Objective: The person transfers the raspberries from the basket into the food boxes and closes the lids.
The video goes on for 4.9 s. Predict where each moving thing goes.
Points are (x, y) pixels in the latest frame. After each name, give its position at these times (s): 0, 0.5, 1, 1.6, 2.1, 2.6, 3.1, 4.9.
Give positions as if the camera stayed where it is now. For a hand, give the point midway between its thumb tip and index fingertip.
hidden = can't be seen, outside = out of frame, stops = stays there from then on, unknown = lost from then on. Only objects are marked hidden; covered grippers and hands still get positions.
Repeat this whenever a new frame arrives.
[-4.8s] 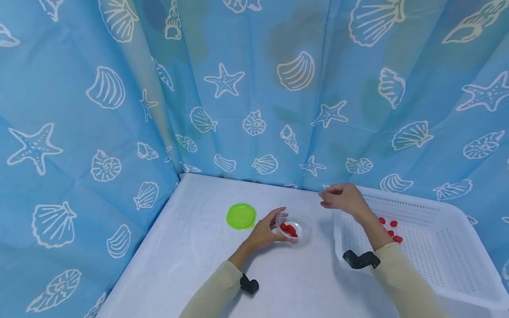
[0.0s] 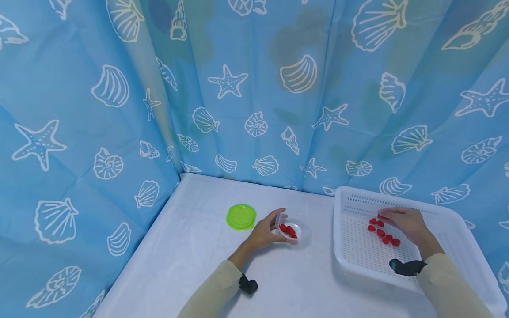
red raspberry: (382, 216) (372, 208) (346, 195) (306, 205) (299, 215) (291, 223) stops
right hand: (381, 202) (371, 196) (346, 188) (306, 196) (297, 207) (299, 209) (320, 193) unknown

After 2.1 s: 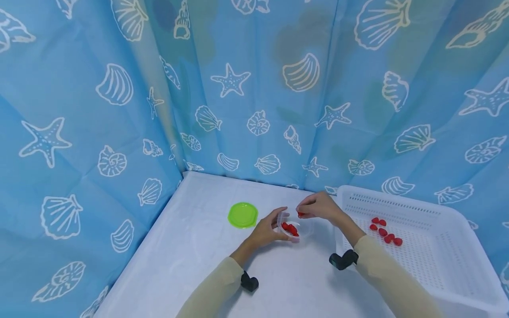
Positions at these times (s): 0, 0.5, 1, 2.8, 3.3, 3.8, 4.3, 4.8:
red raspberry: (301, 214) (292, 222) stops
red raspberry: (398, 241) (398, 241) hidden hidden hidden (391, 225) (359, 205) (321, 207)
right hand: (299, 206) (301, 208) (322, 192) unknown

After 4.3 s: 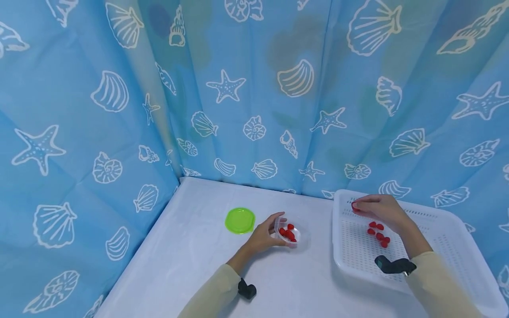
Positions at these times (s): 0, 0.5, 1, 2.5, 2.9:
red raspberry: (355, 208) (318, 211) (298, 218) hidden hidden
right hand: (353, 202) (317, 202) (299, 212) (328, 202) (364, 208)

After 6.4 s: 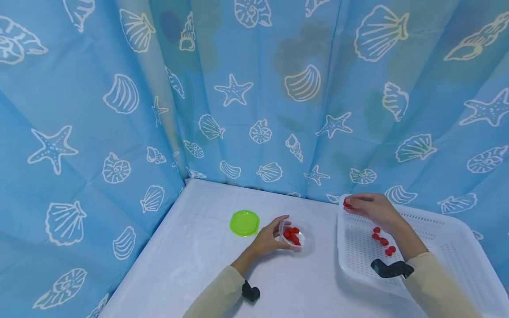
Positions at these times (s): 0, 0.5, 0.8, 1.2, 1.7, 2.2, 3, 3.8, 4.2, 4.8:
red raspberry: (348, 205) (315, 214) (305, 221) (300, 231) (301, 232) (302, 236) stops
red raspberry: (384, 241) (384, 241) (384, 241) (384, 241) (384, 241) (384, 241) (384, 241) (384, 241) (380, 241) (368, 228)
right hand: (347, 198) (315, 207) (306, 213) (301, 223) (301, 224) (308, 213) (366, 210) (377, 237) (376, 237) unknown

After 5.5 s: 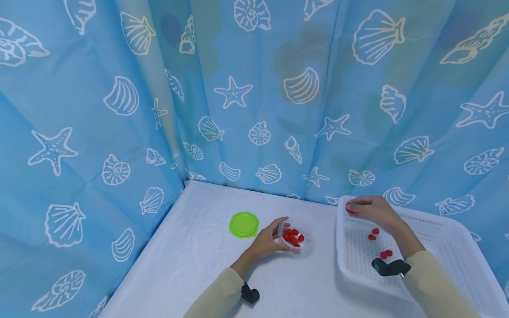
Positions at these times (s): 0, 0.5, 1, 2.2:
red raspberry: (350, 210) (316, 217) (304, 227) hidden
right hand: (347, 204) (315, 211) (303, 221) (312, 213)

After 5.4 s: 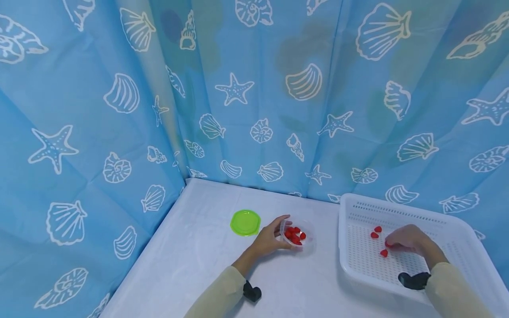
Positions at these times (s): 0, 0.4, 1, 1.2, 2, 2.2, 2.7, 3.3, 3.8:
red raspberry: hidden (383, 234) (364, 215) (356, 211) (314, 212) (309, 215) (302, 221) (298, 226) hidden

